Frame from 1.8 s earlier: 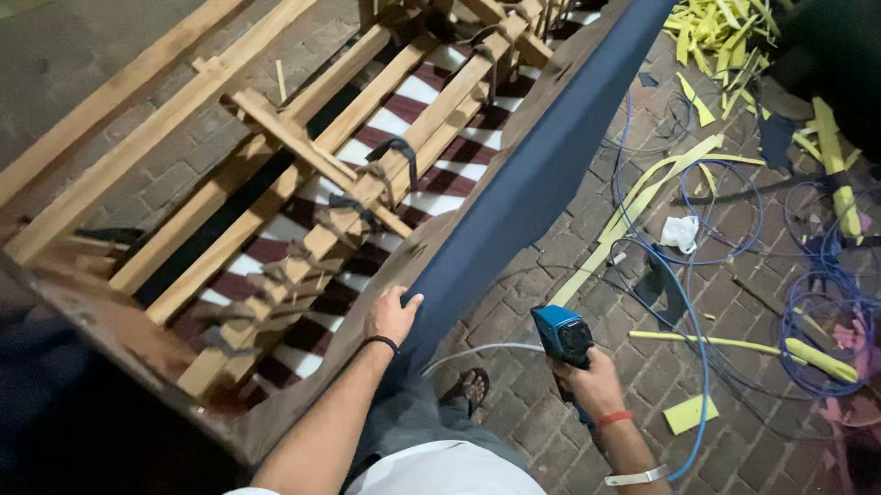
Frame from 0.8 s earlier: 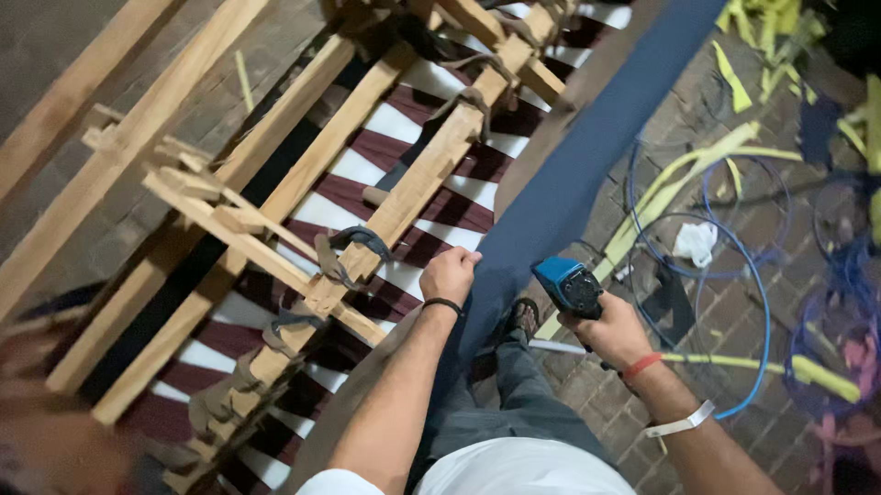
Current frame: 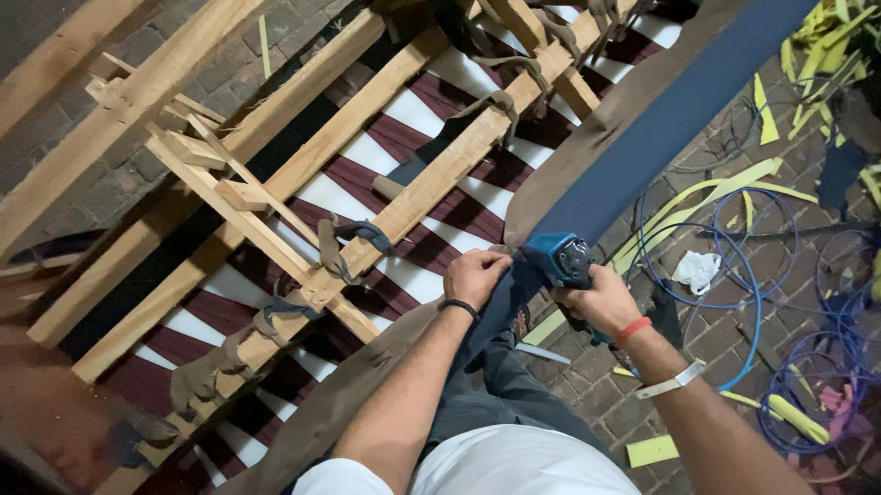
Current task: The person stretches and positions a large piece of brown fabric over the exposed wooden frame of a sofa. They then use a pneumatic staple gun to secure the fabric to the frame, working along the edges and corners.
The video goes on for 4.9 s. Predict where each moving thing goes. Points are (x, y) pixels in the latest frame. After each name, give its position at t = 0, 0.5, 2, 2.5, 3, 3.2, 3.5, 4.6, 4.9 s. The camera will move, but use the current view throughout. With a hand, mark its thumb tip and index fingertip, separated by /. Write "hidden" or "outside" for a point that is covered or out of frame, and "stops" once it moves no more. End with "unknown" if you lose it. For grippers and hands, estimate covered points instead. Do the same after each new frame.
blue pneumatic staple gun: (560, 263) (549, 258) (737, 118) (714, 69) (700, 89) (645, 140) (619, 170) (489, 291) (456, 322)
left hand: (509, 259)/(502, 255) (508, 260)/(499, 249) (660, 95)/(652, 87) (645, 104)/(632, 109) (571, 181)/(563, 184) (559, 193)/(551, 197) (546, 210)/(540, 205) (390, 363)/(389, 365) (391, 348)/(388, 344)
right hand: (556, 295)/(562, 294) (551, 285)/(561, 287) (731, 152)/(738, 152) (712, 104)/(718, 106) (701, 115)/(699, 118) (654, 170)/(653, 170) (627, 199)/(627, 199) (491, 325)/(494, 318) (459, 351)/(464, 352)

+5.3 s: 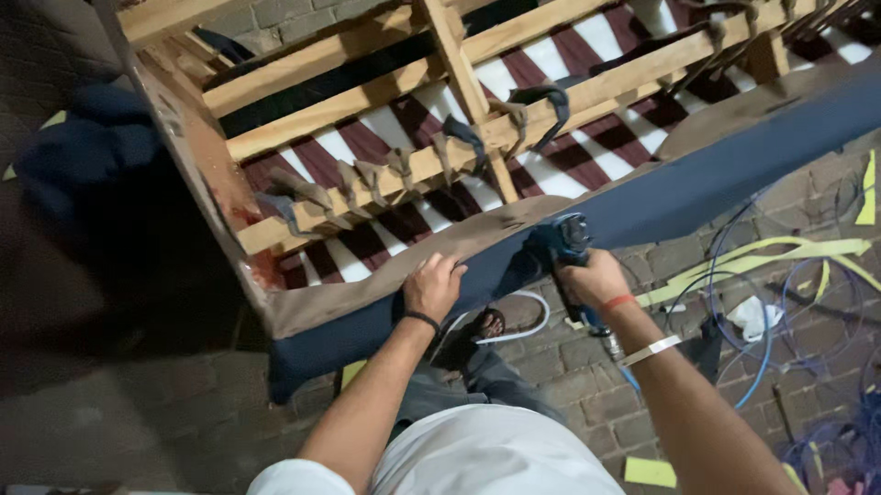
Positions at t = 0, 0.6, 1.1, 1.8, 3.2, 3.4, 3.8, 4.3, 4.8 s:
blue pneumatic staple gun: (563, 243) (466, 304) (461, 307) (593, 332) (865, 181) outside outside outside outside
left hand: (464, 269)/(457, 259) (400, 297)/(397, 298) (400, 298)/(396, 294) outside (809, 65)/(809, 77) (800, 42)/(796, 52) outside outside (714, 84)/(697, 78)
right hand: (562, 270)/(566, 276) (460, 334)/(465, 341) (450, 337)/(460, 344) (572, 362)/(574, 365) (839, 201)/(844, 201) outside outside outside outside

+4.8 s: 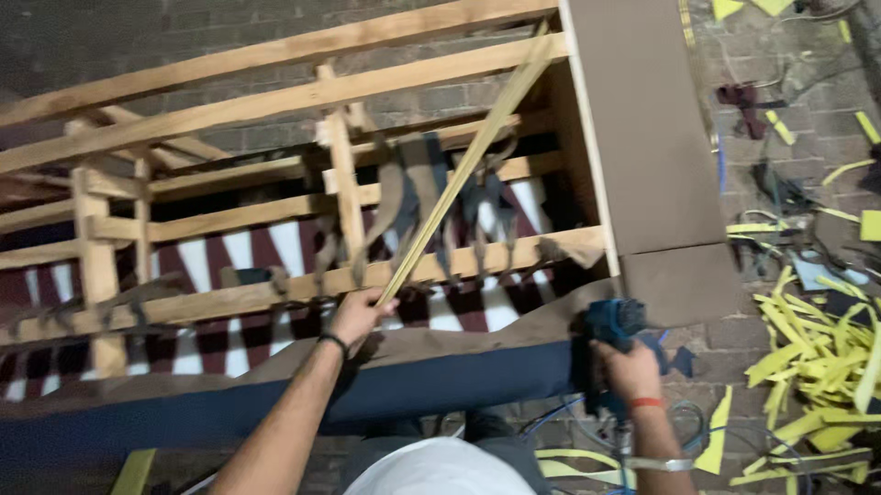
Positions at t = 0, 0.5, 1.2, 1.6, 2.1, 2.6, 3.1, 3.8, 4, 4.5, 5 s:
blue pneumatic staple gun: (610, 330) (585, 342) (548, 341) (559, 338) (578, 348) (631, 382) (650, 386) (643, 371) (639, 366) stops
bunch of yellow cardboard strips: (465, 165) (304, 278) (259, 306) (260, 283) stops
yellow cardboard strip: hidden hidden hidden (273, 319) (356, 331) (379, 329) (414, 342) (432, 359) (434, 351) (430, 362) (433, 361)
left hand: (394, 304)/(395, 291) (172, 369)/(167, 342) (360, 249)/(362, 234) (379, 271)/(379, 259) (455, 337)/(457, 306) (473, 336)/(473, 325) (548, 345)/(555, 328) (591, 343)/(593, 330) stops
right hand: (599, 346)/(606, 353) (557, 354)/(564, 354) (527, 363)/(535, 365) (540, 355)/(548, 358) (558, 362)/(567, 367) (605, 394)/(615, 404) (624, 399)/(633, 405) (629, 398)/(633, 401) (626, 392)/(631, 393) (626, 397)/(630, 397) (624, 398)/(627, 400)

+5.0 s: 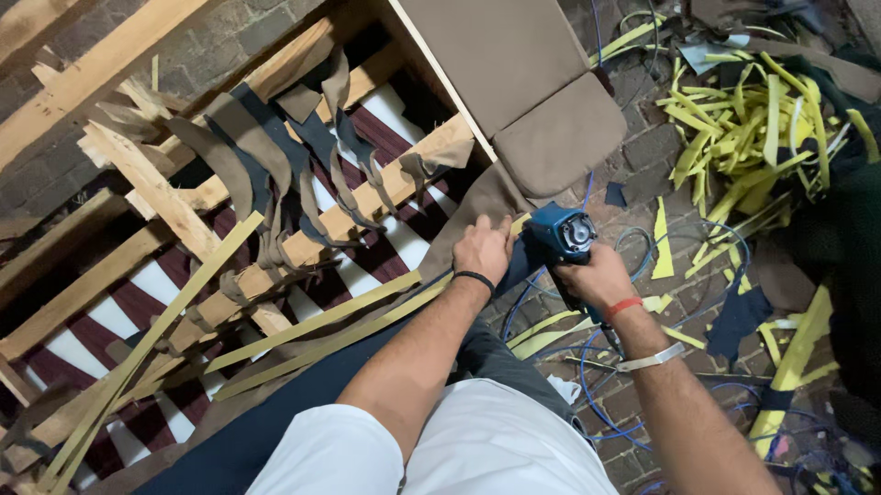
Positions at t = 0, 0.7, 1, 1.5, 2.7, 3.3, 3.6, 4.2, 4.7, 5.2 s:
blue pneumatic staple gun: (560, 238) (550, 236) (532, 255) (514, 264) (457, 293) (430, 313) (422, 317) (401, 328) (386, 335) (365, 350)
yellow cardboard strip: (374, 325) (383, 318) (384, 320) (389, 318) (394, 310) (389, 312) (390, 308) (399, 300) (404, 298) (394, 307)
left hand: (514, 238)/(507, 218) (480, 254)/(472, 256) (467, 265)/(466, 262) (452, 275)/(451, 267) (381, 321)/(385, 309) (360, 348)/(367, 336) (351, 352)/(358, 339) (326, 358)/(329, 346) (322, 360)/(321, 355) (294, 381)/(293, 376)
right hand: (559, 269)/(563, 268) (547, 265)/(559, 267) (533, 279)/(547, 279) (512, 295)/(527, 297) (459, 321)/(476, 313) (431, 343)/(442, 341) (421, 347)/(433, 345) (399, 358)/(409, 359) (391, 366)/(404, 360) (368, 383)/(382, 380)

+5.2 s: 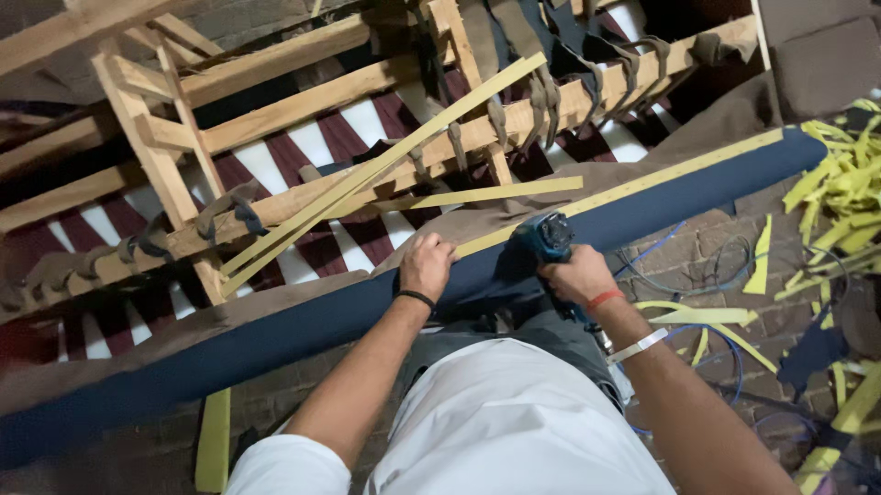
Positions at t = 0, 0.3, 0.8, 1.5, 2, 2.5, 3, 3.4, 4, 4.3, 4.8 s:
blue pneumatic staple gun: (545, 239) (532, 240) (512, 256) (478, 272) (460, 279) (464, 275) (457, 270) (465, 268) (469, 273) (468, 279) (470, 281)
bunch of yellow cardboard strips: (377, 166) (377, 166) (377, 166) (377, 166) (377, 166) (377, 166) (401, 149) (394, 145) (388, 180) stops
yellow cardboard strip: (592, 202) (588, 200) (595, 201) (612, 198) stops
yellow cardboard strip: hidden hidden hidden hidden hidden hidden hidden (325, 208) (262, 306) (278, 298) (279, 318)
left hand: (457, 257)/(455, 253) (439, 256)/(438, 251) (441, 260)/(436, 257) (437, 264)/(436, 258) (391, 257)/(398, 250) (391, 210)/(392, 199) (370, 179)/(374, 160) (319, 215)/(321, 204) (358, 267)/(361, 256) (400, 247)/(398, 242) (407, 274)/(410, 265)
right hand: (543, 271)/(550, 274) (532, 272)/(541, 270) (509, 283)/(518, 286) (473, 299)/(486, 299) (457, 309)/(470, 304) (456, 301)/(463, 308) (454, 300)/(460, 298) (460, 293)/(463, 297) (459, 301)/(468, 302) (457, 302)/(469, 301) (453, 305)/(460, 312)

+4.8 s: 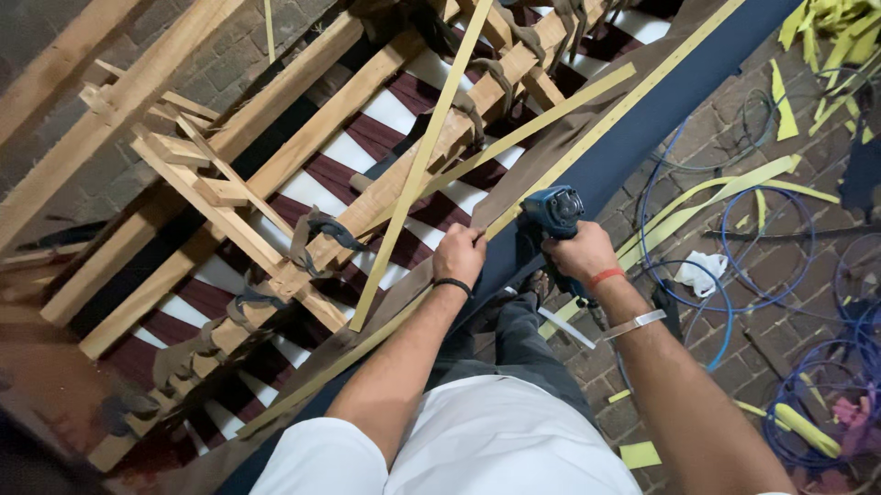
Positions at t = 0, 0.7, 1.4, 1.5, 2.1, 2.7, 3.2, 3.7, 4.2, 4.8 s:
blue pneumatic staple gun: (553, 216) (539, 222) (513, 244) (513, 244) (493, 259) (474, 273) (454, 294) (444, 300) (434, 300) (422, 327)
yellow cardboard strip: (385, 330) (388, 332) (386, 332) (383, 331) (379, 335) (378, 338) (372, 342) (371, 344) (375, 332) (379, 333)
left hand: (486, 238)/(484, 230) (488, 240)/(487, 230) (465, 260)/(460, 256) (465, 260)/(460, 256) (450, 274)/(448, 267) (440, 285)/(436, 279) (420, 302)/(418, 299) (405, 317)/(402, 310) (370, 344)/(366, 337) (375, 341)/(371, 334)
right hand: (547, 245)/(554, 249) (541, 248)/(552, 247) (520, 270)/(528, 262) (518, 273)/(528, 269) (502, 287)/(509, 277) (486, 302)/(492, 290) (467, 320)/(476, 308) (454, 330)/(462, 318) (442, 334)/(452, 327) (422, 352)/(433, 344)

